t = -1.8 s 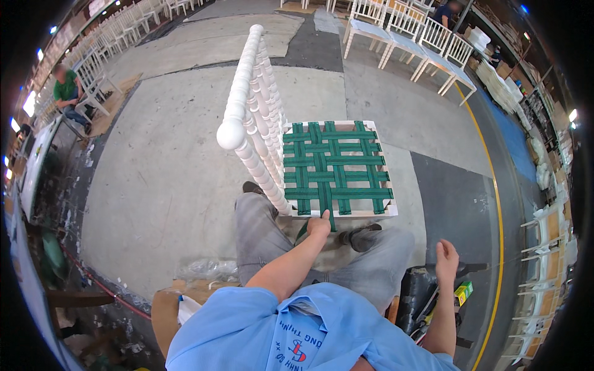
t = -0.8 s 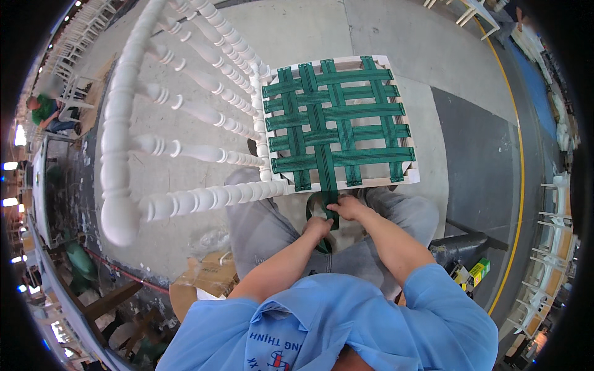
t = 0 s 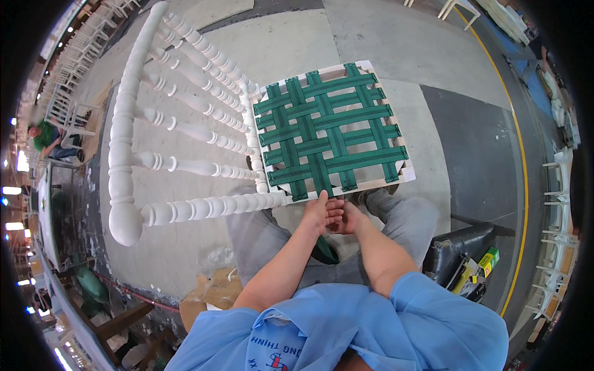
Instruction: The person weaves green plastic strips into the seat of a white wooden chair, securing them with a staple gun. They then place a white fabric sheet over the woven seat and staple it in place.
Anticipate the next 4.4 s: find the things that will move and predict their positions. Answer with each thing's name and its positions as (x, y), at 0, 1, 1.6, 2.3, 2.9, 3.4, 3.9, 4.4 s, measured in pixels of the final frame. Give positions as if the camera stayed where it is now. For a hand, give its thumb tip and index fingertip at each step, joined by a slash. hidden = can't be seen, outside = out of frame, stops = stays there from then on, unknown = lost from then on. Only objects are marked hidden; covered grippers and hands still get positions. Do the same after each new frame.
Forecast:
yellow pneumatic staple gun: (466, 273) (466, 273) (466, 273) (466, 285) (475, 276) (367, 210) (356, 208) (354, 209)
long green webbing strap: (324, 190) (320, 211) (314, 224) (315, 191) (329, 192) (336, 190) stops
left hand: (324, 188)/(337, 197) (319, 201)/(328, 203) (315, 192)/(323, 192) (316, 177)/(325, 177) (322, 176)/(328, 178) (326, 176)/(333, 177) stops
right hand: (334, 196)/(327, 205) (337, 169)/(326, 173) (333, 172)/(324, 174) (469, 271)/(473, 275) (468, 276)/(479, 266) (347, 202)/(353, 204) (333, 199)/(344, 202) (331, 201)/(341, 202)

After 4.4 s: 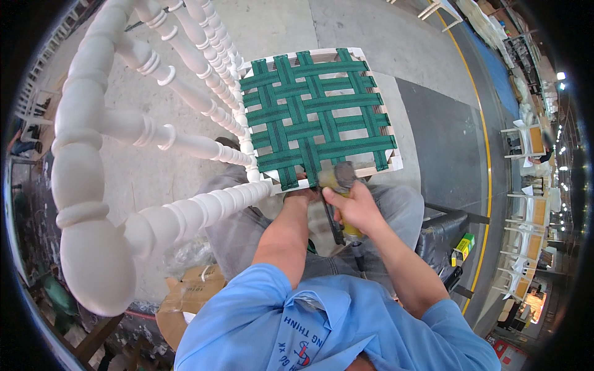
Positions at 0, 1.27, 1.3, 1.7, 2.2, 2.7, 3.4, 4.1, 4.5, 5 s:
yellow pneumatic staple gun: (343, 198) (350, 194) (349, 194) (339, 193) (401, 196) (451, 261) (450, 249) stops
red and white scissors: (423, 294) (423, 294) (423, 294) (423, 294) (423, 294) (423, 294) (426, 293) (362, 188) (351, 183) (458, 208)
long green webbing strap: (313, 180) (307, 171) (306, 171) (307, 171) (303, 177) (299, 181) (289, 195) (296, 179) (296, 181) (313, 183)
left hand: (301, 166)/(309, 167) (306, 151)/(315, 162) (306, 152)/(316, 162) (305, 151)/(313, 163) (307, 151)/(314, 159) (305, 178)/(304, 174) (296, 175)/(299, 174) (299, 158)/(302, 169) (299, 162)/(303, 169) (319, 181)/(314, 171)
right hand: (323, 190)/(330, 191) (332, 183)/(335, 185) (331, 184)/(335, 185) (320, 186)/(326, 185) (388, 183)/(385, 183) (458, 245)/(447, 246) (420, 295)/(426, 291) (354, 196)/(351, 176) (342, 188)/(332, 175) (427, 201)/(438, 192)

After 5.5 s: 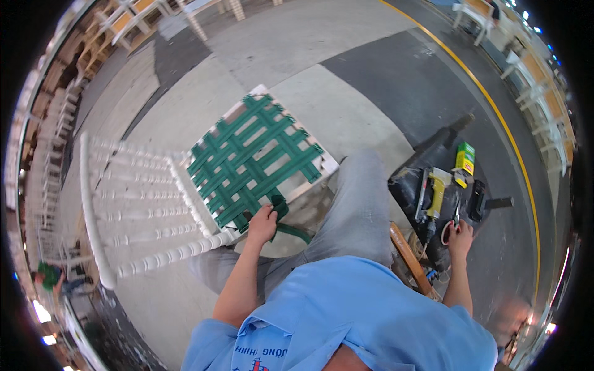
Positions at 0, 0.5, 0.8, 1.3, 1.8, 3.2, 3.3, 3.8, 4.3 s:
long green webbing strap: (278, 208) (289, 198) (295, 183) (294, 180) (275, 155) (255, 127) (253, 122) (247, 122) (248, 125)
left hand: (276, 211)/(273, 206) (279, 188)/(285, 183) (282, 172)/(288, 168) (286, 174)/(284, 169) (269, 163)/(272, 159) (245, 134)/(238, 122) (244, 124)/(238, 118) (240, 118)/(242, 121) (242, 123)/(237, 120)
right hand: (452, 224)/(461, 217) (398, 155)/(400, 144) (320, 152)/(317, 144) (275, 160)/(282, 163) (266, 139)/(267, 134) (254, 120)/(261, 119) (254, 119)/(258, 119) (245, 114)/(245, 111) (247, 115)/(247, 114)

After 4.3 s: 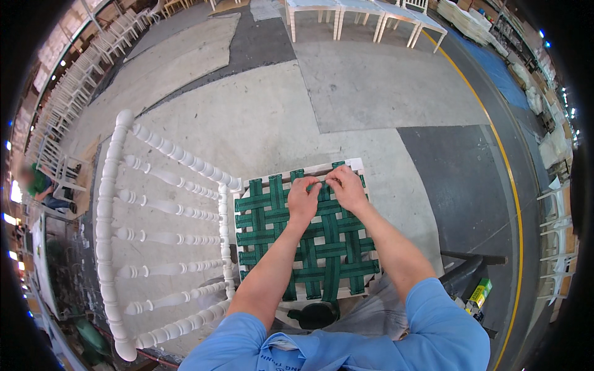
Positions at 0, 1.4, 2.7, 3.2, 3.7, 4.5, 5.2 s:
yellow pneumatic staple gun: (459, 303) (452, 317) (340, 176) (333, 177) (327, 179) (343, 180) (460, 321)
long green webbing strap: (324, 190) (331, 215) (336, 220) (336, 221) (335, 224) (338, 224) (317, 283)
left hand: (318, 184)/(314, 177) (326, 187)/(319, 168) (329, 187)/(325, 170) (327, 188)/(324, 174) (324, 189)/(323, 182) (325, 187)/(325, 180) (317, 278)/(321, 285)
right hand: (328, 180)/(328, 177) (437, 329)/(440, 330) (328, 162)/(333, 168) (323, 164)/(330, 170) (318, 167)/(326, 174) (336, 164)/(342, 171) (468, 299)/(466, 297)

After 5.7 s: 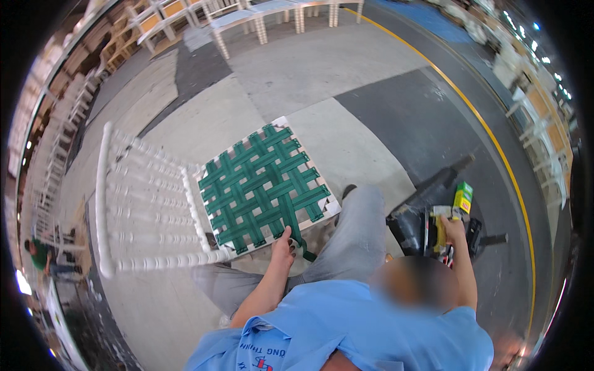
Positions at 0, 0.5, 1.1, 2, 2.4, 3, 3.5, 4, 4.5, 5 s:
yellow pneumatic staple gun: (438, 230) (439, 238) (439, 238) (439, 238) (439, 238) (439, 238) (439, 238) (439, 238) (448, 239) (353, 223)
long green webbing strap: (295, 236) (299, 237) (313, 245) (301, 229) (299, 227) (304, 255) (310, 256) (292, 233) (304, 227) (314, 224)
left hand: (288, 224)/(289, 230) (299, 231)/(300, 234) (313, 256)/(307, 248) (305, 232)/(295, 206) (303, 230)/(293, 207) (297, 234)/(303, 235) (295, 228)/(303, 227) (281, 220)/(291, 216) (290, 219)/(295, 216) (297, 216)/(301, 213)
right hand: (440, 216)/(445, 221) (347, 206)/(344, 203) (306, 244)/(316, 242) (303, 225)/(294, 234) (305, 204)/(293, 206) (312, 213)/(301, 217) (313, 220)/(303, 225) (354, 218)/(355, 216) (441, 242)/(446, 229) (337, 217)/(341, 219)

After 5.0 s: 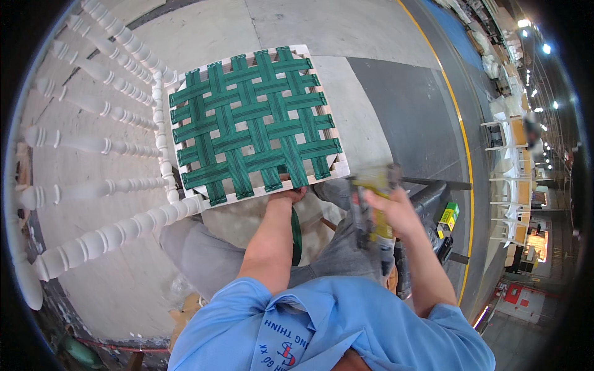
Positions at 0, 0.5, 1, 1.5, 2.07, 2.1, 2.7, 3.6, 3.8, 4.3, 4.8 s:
yellow pneumatic staple gun: (377, 204) (334, 195) (323, 201) (364, 197) (335, 193) (334, 193) (329, 192) (441, 220) (428, 241) (421, 239) (421, 239)
red and white scissors: (425, 267) (425, 267) (425, 267) (425, 267) (425, 267) (425, 267) (425, 267) (425, 267) (425, 267) (424, 269) (446, 262)
long green webbing strap: (299, 182) (305, 182) (303, 177) (297, 194) (287, 171) (286, 172) (285, 170) (280, 184) (278, 180) stops
left hand: (284, 169)/(291, 167) (286, 166)/(295, 167) (283, 170)/(293, 166) (296, 208)/(300, 203) (286, 156)/(293, 161) (286, 156)/(293, 161) (285, 157)/(293, 164) (287, 175)/(285, 170) (287, 182)/(277, 169) (285, 185)/(267, 170) (276, 166)/(283, 171)
right hand: (364, 193)/(362, 194) (314, 188)/(320, 188) (303, 193)/(309, 195) (349, 185)/(349, 187) (316, 186)/(320, 187) (315, 185)/(319, 186) (311, 185)/(318, 186) (446, 201)/(440, 204) (437, 222)/(428, 224) (419, 262)/(426, 258) (435, 263)/(438, 252)

